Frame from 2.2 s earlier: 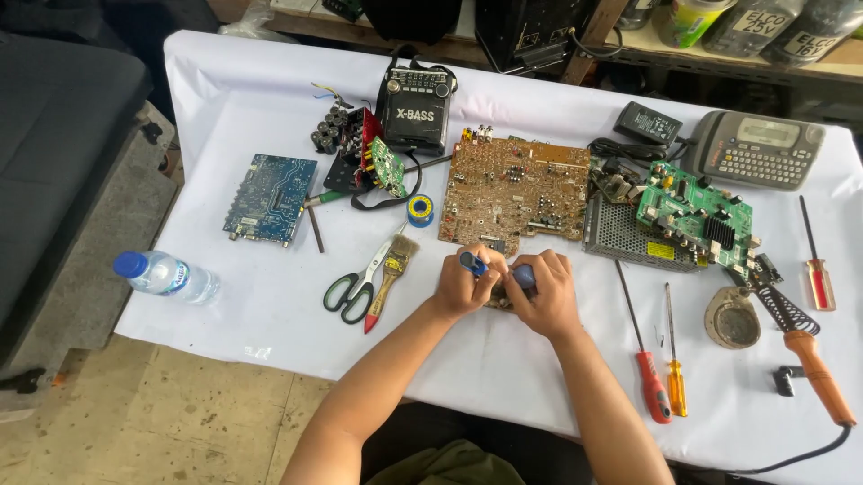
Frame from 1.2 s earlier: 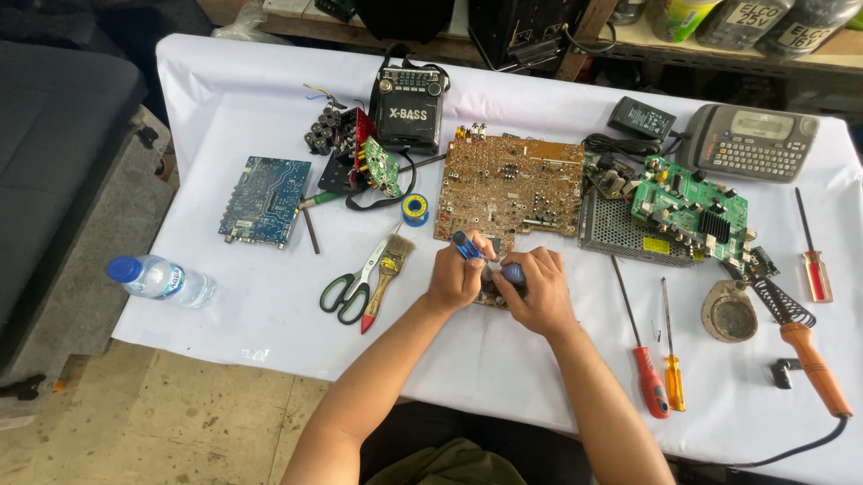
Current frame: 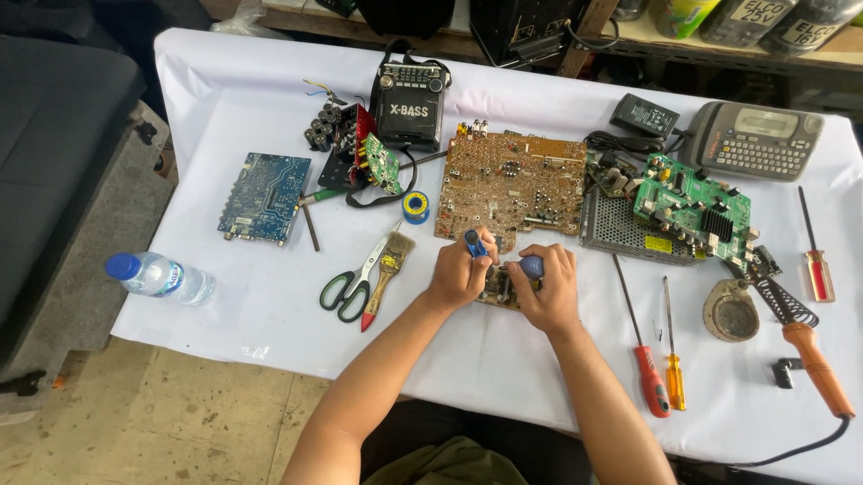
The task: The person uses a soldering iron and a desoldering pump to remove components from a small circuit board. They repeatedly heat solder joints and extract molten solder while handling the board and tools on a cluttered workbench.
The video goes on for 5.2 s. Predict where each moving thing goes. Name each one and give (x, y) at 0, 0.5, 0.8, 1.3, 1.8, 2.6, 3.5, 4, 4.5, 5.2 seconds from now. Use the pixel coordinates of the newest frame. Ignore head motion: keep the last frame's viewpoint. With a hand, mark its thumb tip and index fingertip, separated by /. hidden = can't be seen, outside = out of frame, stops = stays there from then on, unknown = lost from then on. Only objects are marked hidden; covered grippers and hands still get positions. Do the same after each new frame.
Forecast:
blue desoldering pump: (477, 249) (481, 261) (474, 261) (480, 253) (474, 248) (484, 246) (475, 242) (463, 238) (476, 247) (480, 253)
blue-handled screwdriver: (530, 267) (531, 267) (528, 271) (527, 270) (525, 272) (521, 274) stops
left hand: (489, 258)/(491, 241) (479, 263)/(505, 270) (457, 254)/(501, 279) (479, 243)/(515, 256) (472, 245)/(506, 254) (492, 258)/(513, 257) (496, 245)/(492, 236) (477, 238)/(482, 242) (497, 252)/(489, 254) (503, 255)/(498, 255)
right hand: (512, 264)/(524, 257) (512, 264)/(524, 257) (509, 268)/(521, 262) (508, 266)/(520, 259) (505, 267)/(517, 263) (503, 270)/(513, 265) (493, 273)/(505, 267) (499, 270)/(509, 267) (495, 278)/(505, 271) (500, 279)/(509, 268)

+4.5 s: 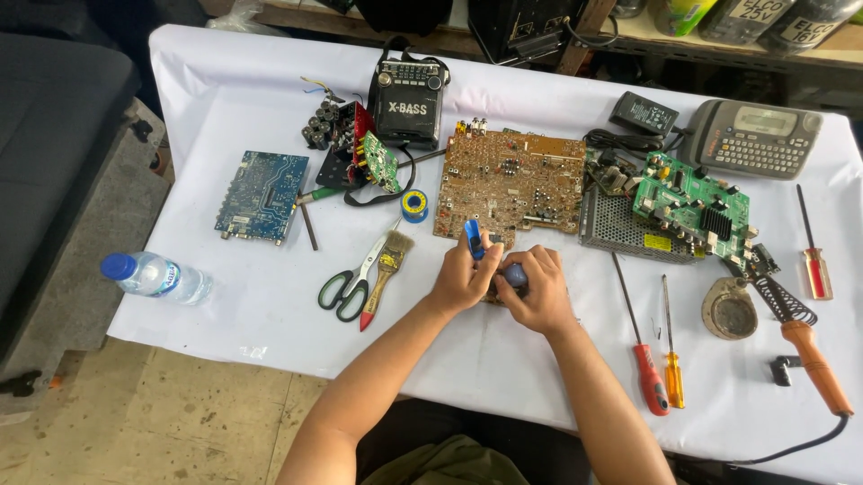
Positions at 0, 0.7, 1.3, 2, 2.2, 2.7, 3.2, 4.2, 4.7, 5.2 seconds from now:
blue desoldering pump: (476, 245) (480, 251) (476, 252) (479, 249) (476, 251) (487, 266) (499, 274) (484, 269) (498, 273) (498, 268)
blue-handled screwdriver: (514, 275) (516, 274) (516, 274) (545, 268) (543, 273) (560, 273) (545, 281) (533, 286) (538, 282) (541, 280)
left hand: (497, 249)/(489, 252) (503, 253)/(498, 253) (496, 251)/(494, 256) (501, 253)/(498, 250) (494, 259)/(493, 255) (499, 273)/(512, 269) (516, 283)/(512, 274) (483, 278)/(495, 278) (498, 283)/(509, 281) (509, 274)/(520, 277)
right hand: (495, 276)/(505, 269) (500, 277)/(509, 266) (499, 275)/(508, 266) (528, 258)/(537, 257) (525, 263)/(532, 269) (541, 265)/(546, 269) (529, 274)/(532, 277) (516, 289)/(521, 281) (523, 288)/(526, 278) (527, 287)/(529, 279)

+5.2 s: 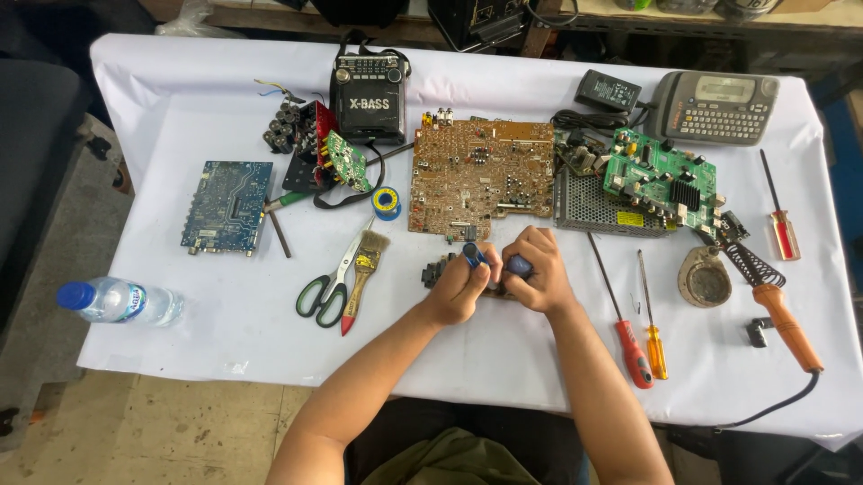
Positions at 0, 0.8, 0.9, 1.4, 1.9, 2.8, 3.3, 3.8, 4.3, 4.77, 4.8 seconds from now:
blue desoldering pump: (473, 259) (482, 264) (482, 264) (488, 260) (466, 255) (452, 271) (480, 275) (482, 276) (478, 248) (469, 244) (467, 243)
blue-handled screwdriver: (518, 267) (526, 263) (526, 263) (529, 260) (517, 263) (514, 263) (558, 244) (547, 246) (549, 253) (535, 254) (533, 256)
left hand: (484, 264)/(496, 266) (485, 255)/(503, 279) (488, 259)/(504, 278) (500, 268)/(515, 271) (487, 262)/(490, 251) (457, 278)/(471, 272) (484, 287)/(483, 274) (512, 287)/(505, 278) (493, 288)/(479, 239) (475, 302)/(463, 243) (474, 302)/(462, 242)
right hand: (505, 275)/(506, 266) (512, 271)/(513, 261) (511, 270)/(512, 261) (513, 269)/(514, 259) (502, 270)/(504, 263) (498, 272)/(499, 265) (543, 241)/(548, 243) (533, 248)/(537, 247) (524, 240)/(535, 253) (516, 256)/(523, 263) (515, 257)/(522, 264)

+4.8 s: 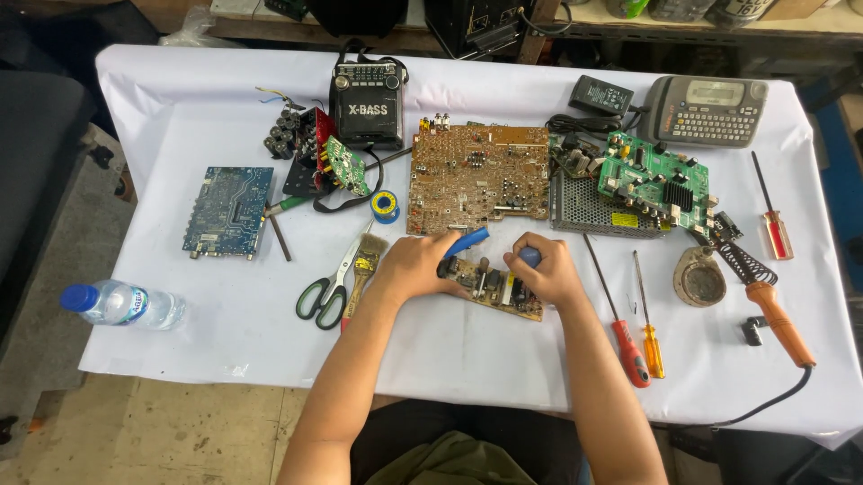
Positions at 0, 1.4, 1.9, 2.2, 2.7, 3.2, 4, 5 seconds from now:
blue-handled screwdriver: (529, 256) (509, 284) (513, 277) (508, 281) (506, 281) (509, 281) (512, 285) (511, 274)
small narrow brown circuit board: (492, 286) (485, 317) (484, 316) (485, 317) (485, 317) (485, 316) (489, 321) (497, 325)
left hand: (471, 302)/(458, 243) (448, 285)/(464, 245) (449, 286)/(464, 241) (448, 288)/(463, 243) (448, 287)/(463, 243) (450, 286)/(463, 243) (475, 286)/(466, 250) (453, 257)/(464, 248)
right hand: (510, 258)/(518, 264) (485, 297)/(485, 297) (488, 280)/(489, 289) (482, 287)/(486, 297) (484, 290)/(478, 293) (487, 292)/(485, 294) (481, 299)/(472, 290) (490, 284)/(494, 271)

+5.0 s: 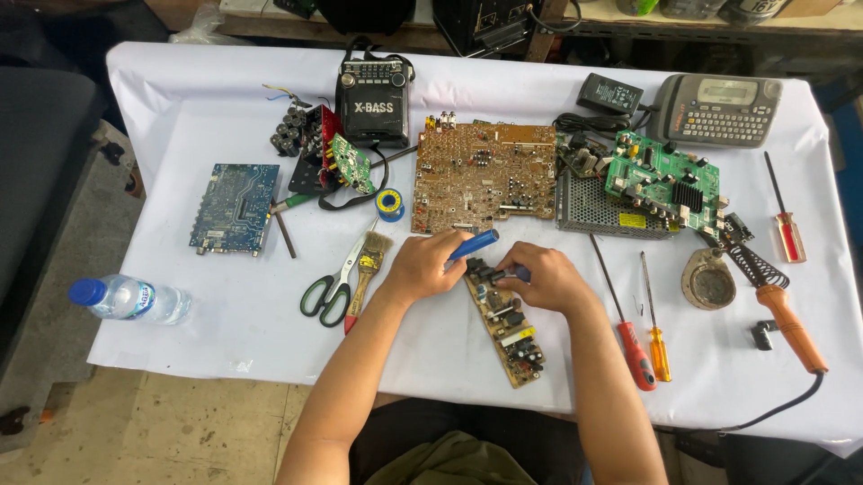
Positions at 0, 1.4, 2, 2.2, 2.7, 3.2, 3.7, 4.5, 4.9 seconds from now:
blue desoldering pump: (471, 245) (450, 270) (490, 286) (492, 286) (482, 283) (478, 279) (477, 271) (488, 294) (487, 296)
blue-handled screwdriver: (519, 272) (559, 247) (540, 262) (533, 266) (524, 286) (517, 293) (547, 285) (533, 303) (538, 302)
small narrow brown circuit board: (504, 323) (510, 278) stops
left hand: (461, 255)/(471, 246) (461, 277)/(466, 270) (514, 304)/(510, 284) (514, 302)/(511, 284) (505, 296)/(501, 283) (495, 290)/(493, 279) (493, 276)/(498, 271) (507, 304)/(499, 294) (507, 305)/(502, 298)
right hand: (497, 283)/(502, 269) (551, 242)/(560, 222) (529, 263)/(534, 241) (519, 275)/(527, 245) (511, 283)/(510, 289) (508, 290)/(503, 291) (528, 291)/(548, 254) (513, 303)/(517, 302) (522, 301)/(524, 303)

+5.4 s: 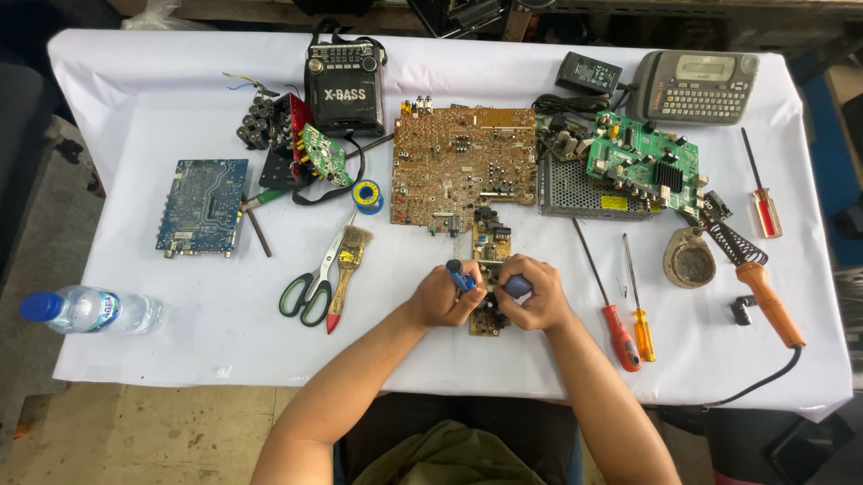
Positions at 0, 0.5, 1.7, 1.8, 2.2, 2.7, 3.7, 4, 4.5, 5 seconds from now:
blue desoldering pump: (464, 282) (477, 285) (480, 271) (477, 265) (470, 258) (492, 276) (451, 254) (440, 247) (455, 252) (453, 253)
blue-handled screwdriver: (516, 286) (518, 289) (522, 283) (519, 284) (505, 295) (527, 276) (549, 261) (518, 270) (489, 304) (480, 314)
left hand: (488, 291)/(484, 285) (495, 296)/(492, 289) (499, 283)/(497, 276) (496, 277)/(495, 270) (485, 267)/(486, 264) (504, 295)/(499, 288) (472, 258)/(468, 256) (464, 250)/(460, 246) (473, 256)/(469, 252) (471, 256)/(468, 251)
right hand: (501, 288)/(502, 286) (501, 290)/(504, 289) (505, 292)/(507, 284) (503, 297)/(505, 284) (492, 305)/(494, 295) (508, 289)/(520, 273) (530, 258)/(548, 249) (498, 274)/(520, 263) (468, 316)/(467, 298) (472, 322)/(455, 312)

